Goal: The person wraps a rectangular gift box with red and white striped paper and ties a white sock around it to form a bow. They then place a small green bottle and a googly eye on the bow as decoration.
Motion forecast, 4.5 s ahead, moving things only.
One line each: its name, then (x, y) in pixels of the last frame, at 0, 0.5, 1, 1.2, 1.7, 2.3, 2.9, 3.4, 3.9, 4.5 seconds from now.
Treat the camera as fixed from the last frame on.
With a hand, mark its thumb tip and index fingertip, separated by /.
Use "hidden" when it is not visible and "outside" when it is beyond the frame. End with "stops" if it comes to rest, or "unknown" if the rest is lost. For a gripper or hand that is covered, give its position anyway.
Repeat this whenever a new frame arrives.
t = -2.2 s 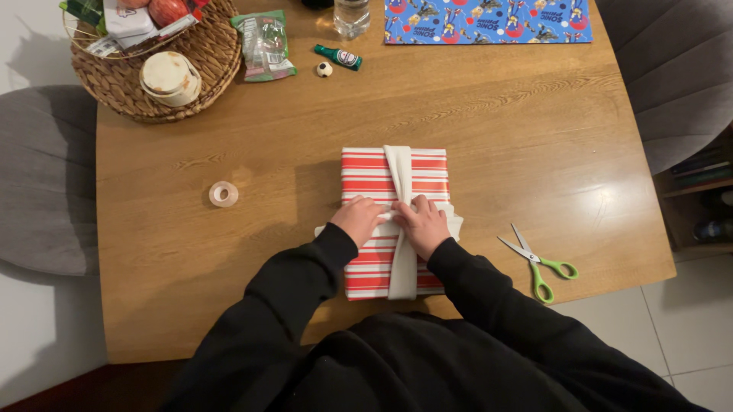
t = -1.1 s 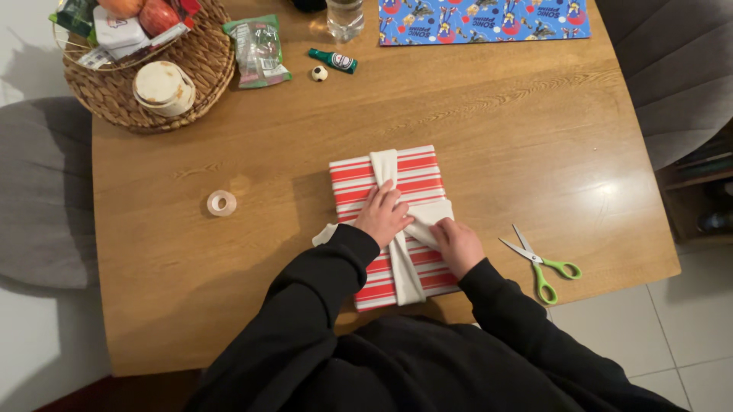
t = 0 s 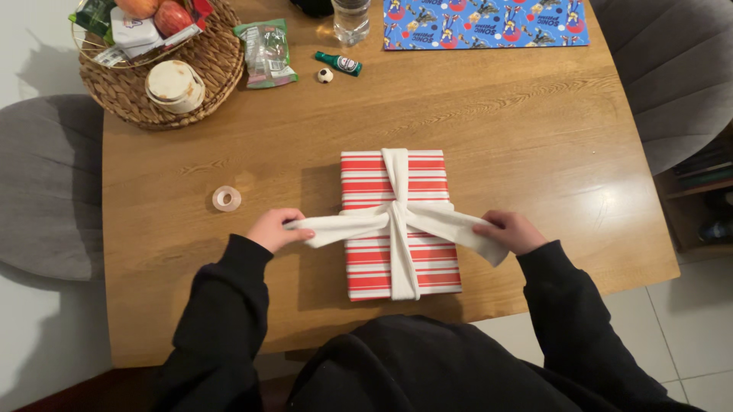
white fabric ribbon: (397, 214) (400, 217) (409, 208) (405, 208) (400, 206) (398, 214) (401, 213) (404, 209) (407, 207) (413, 203)
left hand: (313, 236)/(307, 230) (369, 204)/(378, 198) (406, 219)/(402, 207) (399, 206)/(397, 202) (394, 205)/(391, 196) (384, 214)/(383, 206) (380, 212)/(371, 204) (401, 206)/(400, 199) (408, 211)/(395, 209) (418, 215)/(414, 198)
right hand: (475, 228)/(479, 229) (433, 220)/(425, 197) (443, 187)/(428, 183) (438, 202)/(431, 198) (412, 220)/(414, 206) (398, 237)/(405, 242) (416, 221)/(426, 224) (420, 219)/(430, 211) (411, 222)/(417, 219) (417, 214)/(410, 210)

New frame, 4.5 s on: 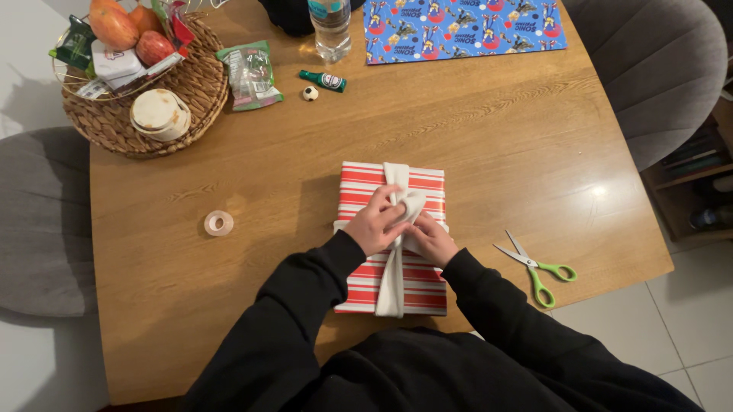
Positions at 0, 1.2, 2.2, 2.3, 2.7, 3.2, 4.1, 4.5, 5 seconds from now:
white fabric ribbon: (403, 215) (402, 220) (411, 234) (412, 233) (385, 223) (389, 220) (397, 225) (394, 228) (397, 222)
left hand: (408, 227)/(403, 211) (401, 234)/(385, 226) (411, 237)/(404, 210) (410, 247)/(405, 211) (405, 226)/(403, 214) (399, 247)/(397, 222) (392, 234)/(387, 218) (392, 248)/(387, 224) (394, 239)/(388, 217)
right hand: (409, 226)/(401, 221) (409, 227)/(403, 228) (456, 254)/(450, 248) (442, 246)/(437, 244) (393, 230)/(386, 207) (404, 233)/(406, 212) (403, 228)/(399, 213) (401, 227)/(400, 216) (403, 234)/(405, 209)

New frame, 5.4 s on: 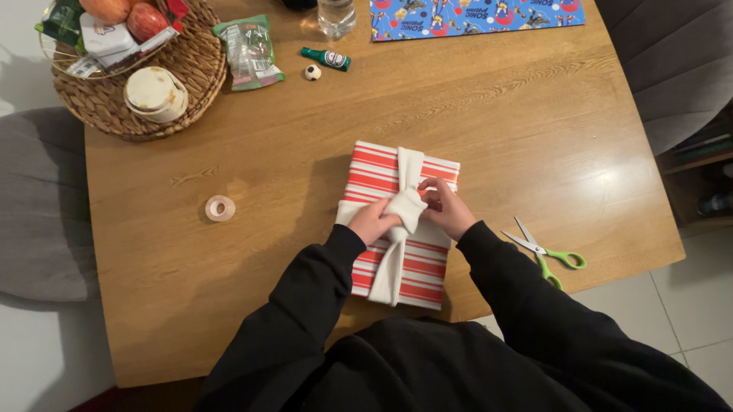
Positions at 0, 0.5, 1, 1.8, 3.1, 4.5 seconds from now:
white fabric ribbon: (404, 211) (401, 214) (399, 217) (403, 220) (389, 227) (396, 220)
left hand: (402, 216)/(401, 204) (405, 221)/(399, 193) (395, 192)/(397, 196) (382, 191)/(381, 193) (386, 202)/(384, 192) (380, 241)/(374, 236)
right hand: (422, 214)/(421, 190) (422, 231)/(421, 228) (414, 231)/(420, 217) (434, 237)/(434, 230) (387, 235)/(390, 208) (385, 240)/(379, 227)

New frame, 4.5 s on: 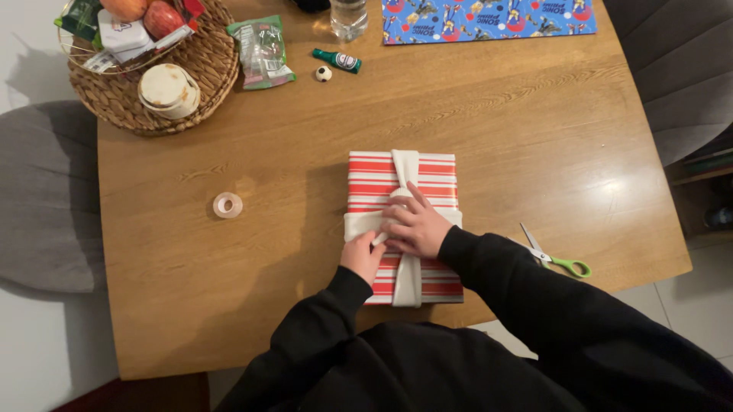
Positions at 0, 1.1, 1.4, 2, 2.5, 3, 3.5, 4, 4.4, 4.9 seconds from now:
red and white striped gift box: (404, 227) (404, 227) (404, 227) (404, 227) (401, 226) (347, 223) (385, 227) (371, 236) (368, 228) (387, 228)
white fabric ribbon: (401, 223) (400, 227) (405, 226) (407, 225) (401, 219) (350, 203) (388, 208) (373, 235) (365, 222) (385, 220)
left hand: (385, 244)/(379, 239) (406, 198)/(397, 193) (402, 185)/(392, 184) (408, 181)/(399, 179) (423, 231)/(390, 202) (318, 235)/(348, 226) (338, 242)/(372, 231) (338, 252)/(324, 239) (339, 240)/(327, 235) (284, 209)/(274, 208)
right hand: (390, 243)/(384, 229) (409, 228)/(413, 213) (416, 228)/(421, 216) (427, 252)/(431, 246) (466, 221)/(440, 226) (342, 273)/(329, 240) (418, 242)/(420, 227) (414, 264)/(425, 222) (419, 214)/(413, 209) (432, 227)/(428, 216)

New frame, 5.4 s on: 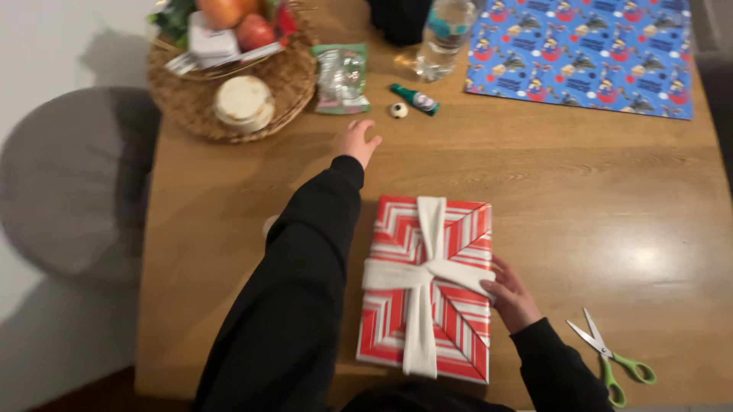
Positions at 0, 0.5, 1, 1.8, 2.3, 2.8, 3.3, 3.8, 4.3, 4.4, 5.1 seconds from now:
red and white striped gift box: (428, 286) (430, 287) (431, 287) (430, 286) (432, 281) (440, 295) (438, 290) (439, 277) (435, 282) (440, 287) (443, 288)
small green bottle: (416, 100) (416, 100) (416, 100) (416, 100) (416, 100) (423, 95) (424, 144) (400, 322) (420, 286) (428, 283) (478, 248)
small black and white googly eye ball: (399, 110) (399, 102) (432, 263) (427, 289) (429, 273) stops
left hand: (378, 140)/(371, 126) (401, 114)/(398, 95) (426, 275)/(433, 253) (421, 302)/(422, 286) (409, 172)/(409, 162) (414, 107)/(421, 78) (418, 158)/(413, 137) (400, 330)/(393, 301) (422, 292)/(405, 268) (427, 287)/(415, 266) (443, 275)/(427, 258)
right hand: (487, 285)/(488, 259) (495, 287)/(489, 259) (493, 298)/(491, 267) (491, 301)/(490, 268) (492, 295)/(493, 264) (505, 301)/(503, 269) (501, 301)/(499, 268) (497, 300)/(494, 269) (491, 306)/(493, 274) (489, 310)/(506, 271) (472, 256)/(473, 244)

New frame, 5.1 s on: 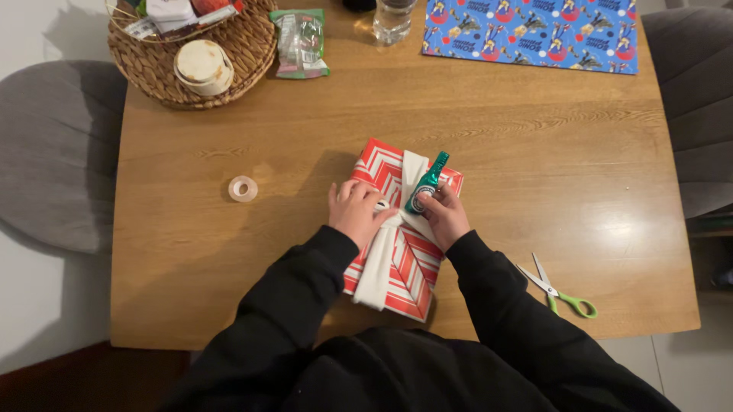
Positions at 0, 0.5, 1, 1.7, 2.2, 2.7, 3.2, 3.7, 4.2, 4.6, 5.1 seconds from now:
red and white striped gift box: (399, 229) (400, 227) (380, 229) (407, 197) (398, 229) (391, 235) stops
white fabric ribbon: (396, 217) (396, 217) (396, 217) (382, 206) (393, 204) (393, 233) (393, 233) (391, 229) (397, 225) (394, 225) (404, 228)
small green bottle: (428, 184) (431, 178) (464, 245) (468, 219) (391, 290) (506, 247) (482, 237) (492, 246) stops
small black and white googly eye ball: (381, 206) (355, 203) (329, 199) hidden hidden (295, 247) (299, 260) stops
left hand: (395, 212)/(380, 198) (385, 197)/(369, 197) (318, 176)/(329, 182) (346, 200)/(357, 201) (313, 219)/(335, 230) (306, 241)/(297, 237) (303, 248)/(297, 237) (381, 237)/(367, 225) (363, 226)/(366, 225) (365, 223)/(366, 222) (365, 241)/(348, 235)
right hand: (424, 195)/(425, 184) (426, 193)/(430, 179) (451, 238)/(451, 241) (434, 234)/(462, 206) (412, 292)/(398, 266) (493, 254)/(512, 246) (487, 230)/(492, 221) (396, 248)/(403, 231) (420, 227)/(421, 222) (443, 219)/(434, 210) (468, 187)/(463, 202)

